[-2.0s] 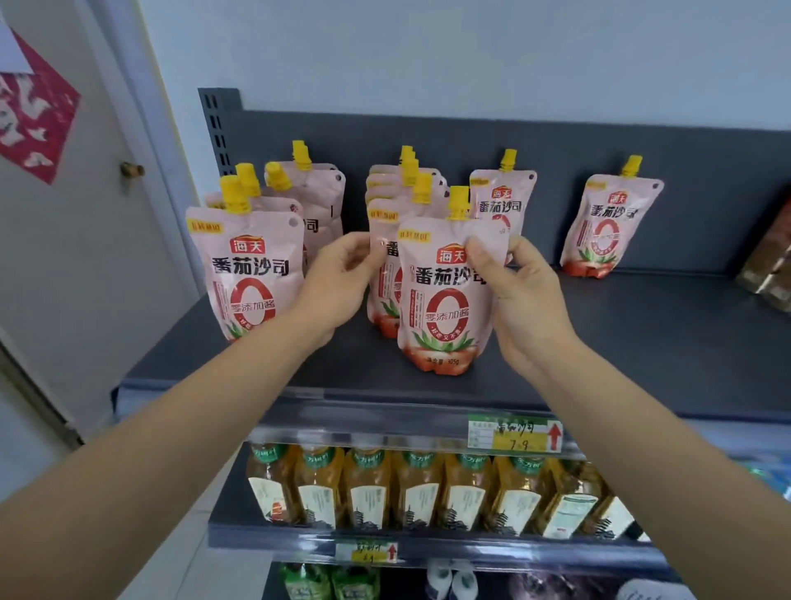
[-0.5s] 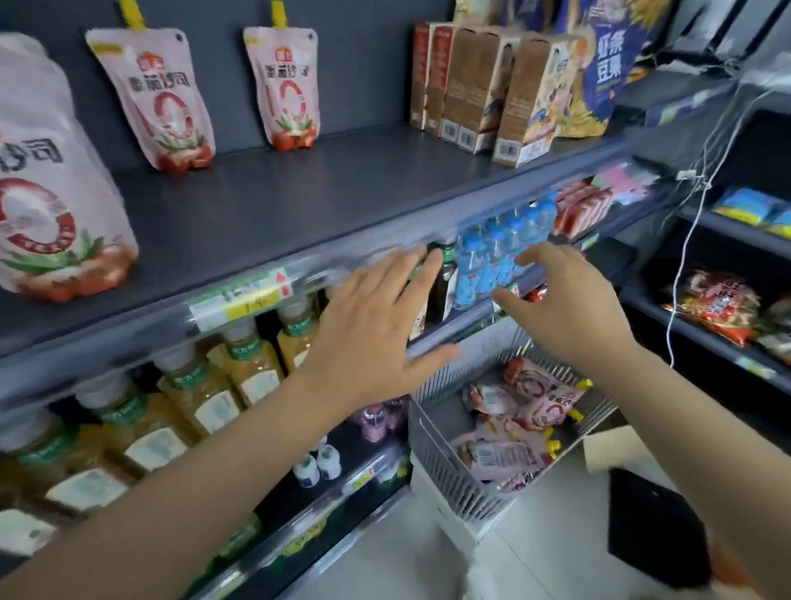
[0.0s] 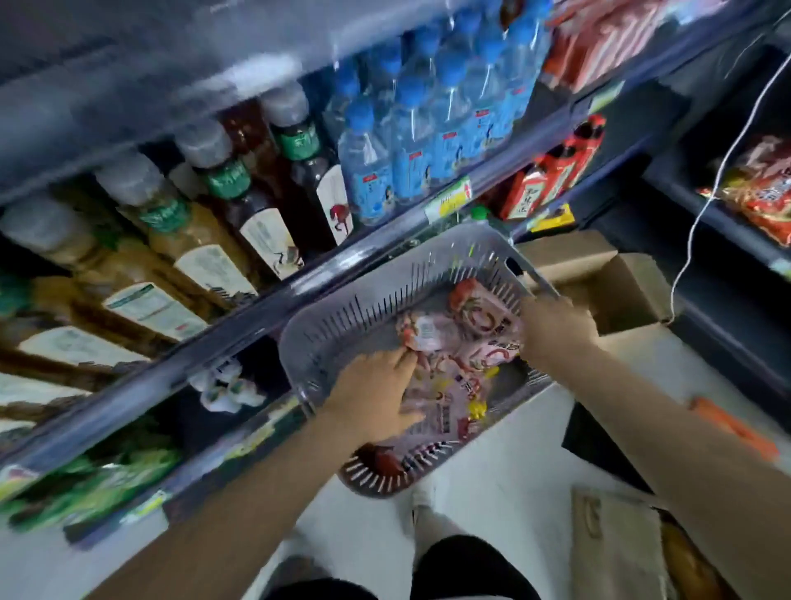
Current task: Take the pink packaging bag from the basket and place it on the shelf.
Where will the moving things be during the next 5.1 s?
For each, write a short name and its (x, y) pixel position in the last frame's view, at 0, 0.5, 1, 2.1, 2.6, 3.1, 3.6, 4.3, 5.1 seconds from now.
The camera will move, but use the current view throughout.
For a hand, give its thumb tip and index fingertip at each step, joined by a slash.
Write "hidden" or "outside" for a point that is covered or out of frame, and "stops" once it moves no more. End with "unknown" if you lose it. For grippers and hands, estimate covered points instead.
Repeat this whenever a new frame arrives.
pink ketchup pouch: hidden (381, 388) (372, 353) (279, 309) hidden hidden outside outside hidden
pink ketchup pouch: (486, 354) (471, 343) (479, 330) (398, 321) hidden hidden hidden outside outside
left hand: (425, 408)/(416, 348) (435, 437)/(450, 388) (401, 368)/(409, 358) (251, 278)/(254, 276) unknown
right hand: (532, 329)/(524, 301) (483, 315)/(478, 311) (499, 307)/(489, 280) (403, 293)/(414, 287) unknown

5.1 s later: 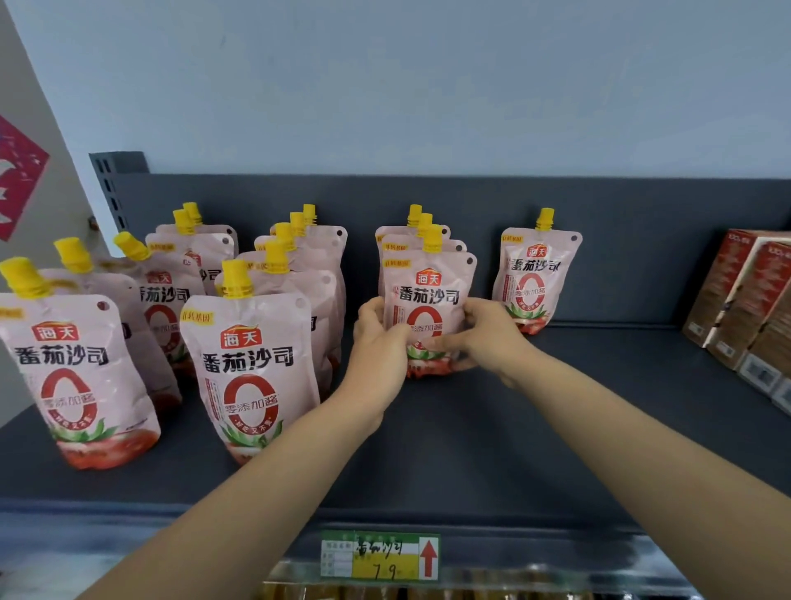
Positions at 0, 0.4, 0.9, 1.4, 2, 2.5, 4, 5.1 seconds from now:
pink ketchup pouch: (426, 312) (422, 309) (415, 281) stops
pink ketchup pouch: outside outside outside outside outside outside outside (439, 337)
pink ketchup pouch: outside outside outside outside outside outside outside (577, 390)
left hand: (407, 327)/(387, 289) (444, 352)/(377, 291) outside/(597, 463) outside outside outside outside (415, 282)/(423, 283)
right hand: (425, 348)/(434, 322) (432, 351)/(464, 304) outside outside outside outside outside (620, 285)/(611, 298)

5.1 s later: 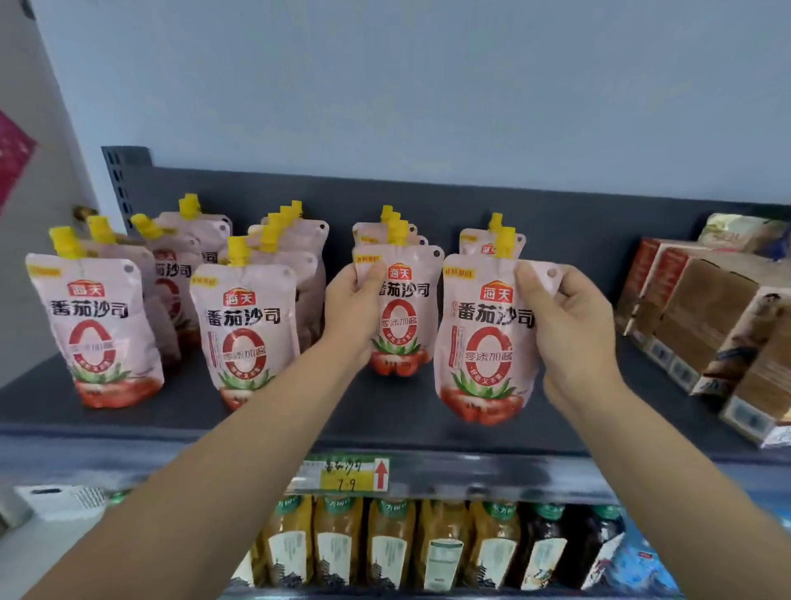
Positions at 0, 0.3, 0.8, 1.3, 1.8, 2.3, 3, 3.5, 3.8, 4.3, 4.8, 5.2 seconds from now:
pink ketchup pouch: (399, 309) (405, 315) (395, 317) (404, 283) stops
pink ketchup pouch: (491, 339) (467, 338) (453, 348) (395, 348) (391, 341) stops
left hand: (381, 264)/(389, 266) (394, 271)/(401, 268) (367, 291)/(379, 282) (350, 292)/(345, 262) outside/(564, 495) outside outside outside outside outside outside outside
right hand: (523, 264)/(518, 274) (497, 276)/(492, 280) (464, 339)/(459, 311) (412, 337)/(422, 317) (652, 595)/(711, 551) outside outside outside outside outside outside outside

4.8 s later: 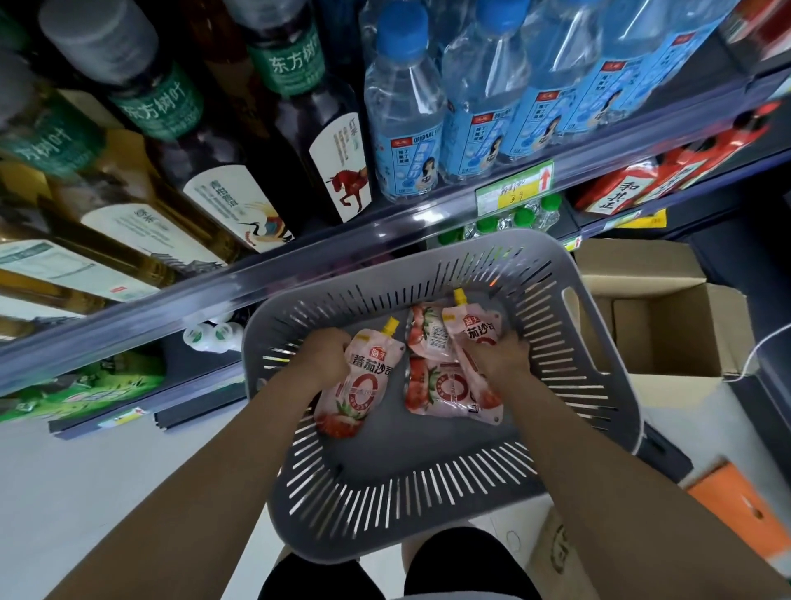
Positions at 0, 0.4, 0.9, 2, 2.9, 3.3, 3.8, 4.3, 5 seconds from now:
pink ketchup pouch: (476, 353) (475, 364) (489, 365) hidden hidden hidden hidden hidden hidden
left hand: (348, 366)/(352, 358) (373, 339)/(363, 357) (355, 337)/(342, 365) unknown
right hand: (455, 335)/(505, 333) (456, 357)/(472, 351) (476, 364)/(495, 339) unknown

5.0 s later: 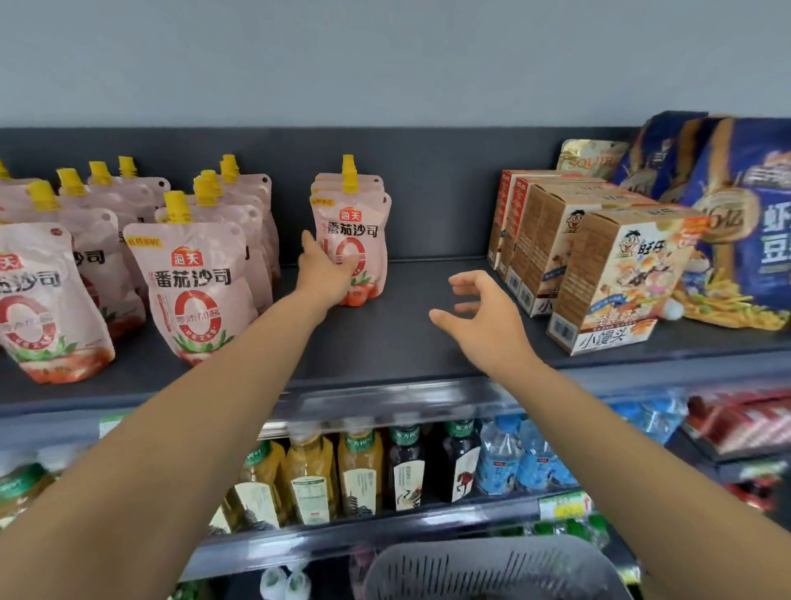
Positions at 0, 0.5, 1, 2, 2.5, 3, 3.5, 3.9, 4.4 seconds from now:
pink ketchup pouch: (351, 245) (353, 225) stops
pink ketchup pouch: hidden outside outside outside outside outside outside outside (441, 591)
left hand: (355, 257)/(312, 235) (476, 435)/(431, 336) outside/(516, 566) outside outside outside outside/(442, 599) outside (421, 572)/(433, 557)
right hand: (432, 307)/(448, 280) (525, 472)/(550, 428) outside outside outside outside outside outside outside

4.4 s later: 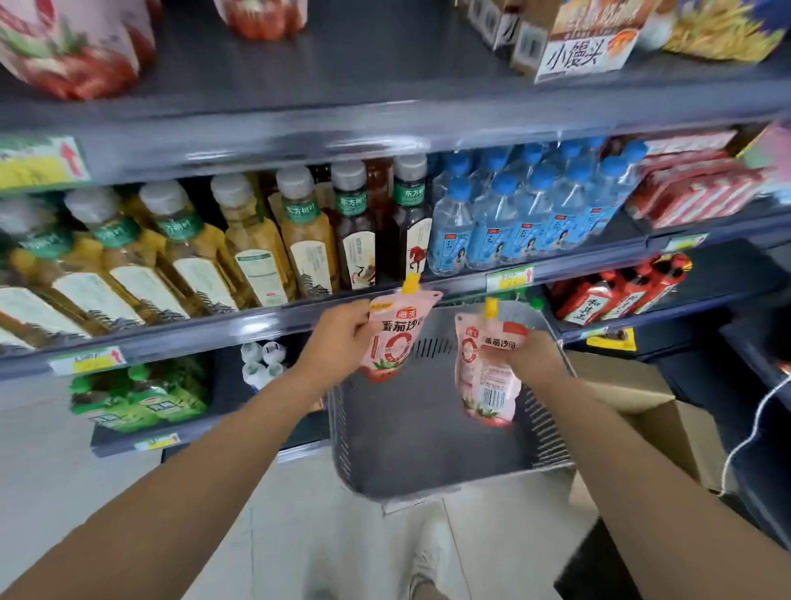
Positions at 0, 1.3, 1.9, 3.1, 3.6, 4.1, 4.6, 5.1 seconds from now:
pink ketchup pouch: (394, 334) outside outside stops
pink ketchup pouch: (488, 369) outside outside outside outside outside outside outside
left hand: (376, 322)/(387, 313) outside outside (270, 30)/outside (285, 40)/outside (277, 39)/outside (249, 49)/outside (225, 46)/outside
right hand: (477, 353)/(494, 351) outside outside outside outside outside outside outside

